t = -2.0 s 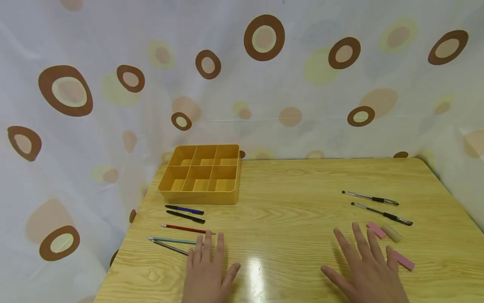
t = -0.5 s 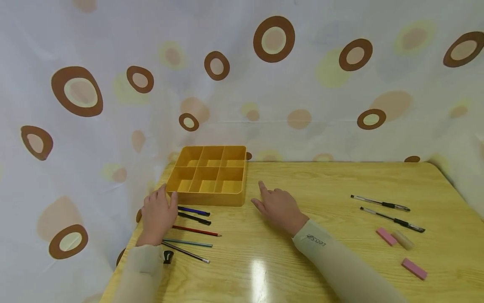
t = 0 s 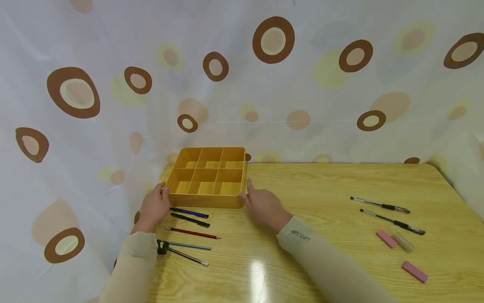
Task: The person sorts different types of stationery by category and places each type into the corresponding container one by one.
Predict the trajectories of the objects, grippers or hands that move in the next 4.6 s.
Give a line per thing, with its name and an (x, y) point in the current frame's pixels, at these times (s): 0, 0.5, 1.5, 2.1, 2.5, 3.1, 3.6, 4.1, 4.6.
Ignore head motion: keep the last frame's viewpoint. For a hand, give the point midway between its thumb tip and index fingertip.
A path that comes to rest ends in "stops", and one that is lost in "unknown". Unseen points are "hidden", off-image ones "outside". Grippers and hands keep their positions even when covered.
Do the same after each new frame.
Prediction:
yellow six-compartment tray: (208, 176) (209, 176) (222, 179) (233, 179) (241, 181) (256, 182) (269, 182) (276, 184) (278, 188)
left hand: (174, 182) (174, 184) (190, 189) (203, 190) (210, 191) (225, 194) (237, 194) (244, 195) (244, 198)
right hand: (249, 186) (245, 188) (261, 189) (275, 188) (282, 188) (298, 190) (314, 191) (321, 193) (324, 199)

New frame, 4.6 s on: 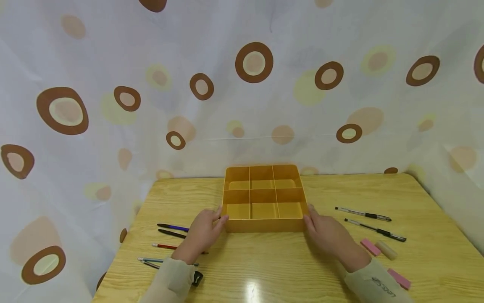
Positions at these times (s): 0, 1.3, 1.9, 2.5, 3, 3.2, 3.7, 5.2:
yellow six-compartment tray: (264, 198) (268, 216) (271, 226) (273, 234) (275, 239) stops
left hand: (232, 209) (232, 231) (234, 242) (234, 250) (234, 257) (235, 259) (235, 260) (176, 221)
right hand: (309, 208) (316, 232) (322, 244) (327, 253) (330, 260) stops

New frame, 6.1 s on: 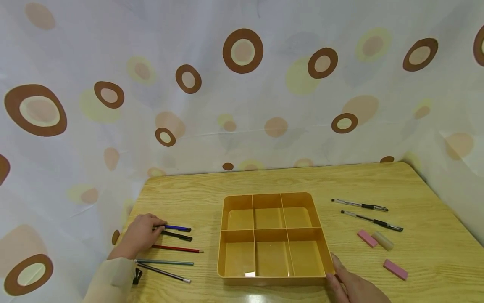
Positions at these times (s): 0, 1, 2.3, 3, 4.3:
blue pen: (173, 227) (176, 223) (184, 222) (205, 234) (233, 239)
left hand: (175, 224) (178, 223) (185, 222) (202, 235) (231, 236)

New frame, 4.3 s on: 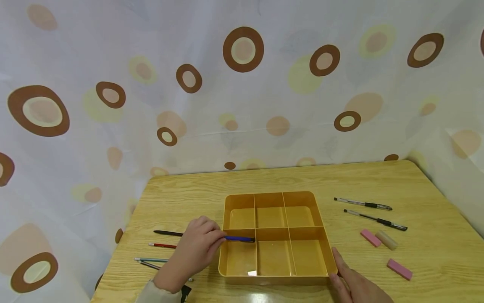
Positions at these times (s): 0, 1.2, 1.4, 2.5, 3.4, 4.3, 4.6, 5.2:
black pen: (172, 233) (172, 233) (172, 233) (172, 233) (172, 233) (174, 230) (174, 229) (175, 223)
left hand: (233, 235) (239, 232) (239, 232) (205, 222) (176, 227) (174, 232) (173, 233) (174, 227)

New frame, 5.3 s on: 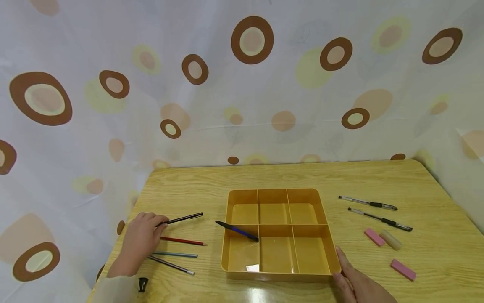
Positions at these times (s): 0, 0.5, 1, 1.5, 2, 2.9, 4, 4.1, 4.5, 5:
black pen: (181, 219) (183, 216) (198, 220) (215, 228) (229, 238) (237, 241) (235, 236) stops
left hand: (177, 221) (178, 220) (190, 223) (205, 228) (218, 235) (232, 236) (226, 228) (223, 228) (189, 231) (181, 245)

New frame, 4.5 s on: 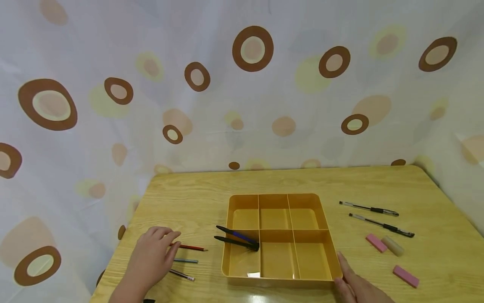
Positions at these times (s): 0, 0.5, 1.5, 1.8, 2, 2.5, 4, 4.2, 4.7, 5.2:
teal pencil: (182, 260) (182, 260) (175, 256) (175, 251) (175, 244) (179, 233) (231, 222) (242, 223) (268, 235) (273, 239)
red pencil: (188, 247) (181, 243) (193, 219) stops
left hand: (190, 236) (181, 250) (175, 257) (174, 253) (174, 247) (176, 239) (222, 224) (231, 225) (256, 233) (263, 236)

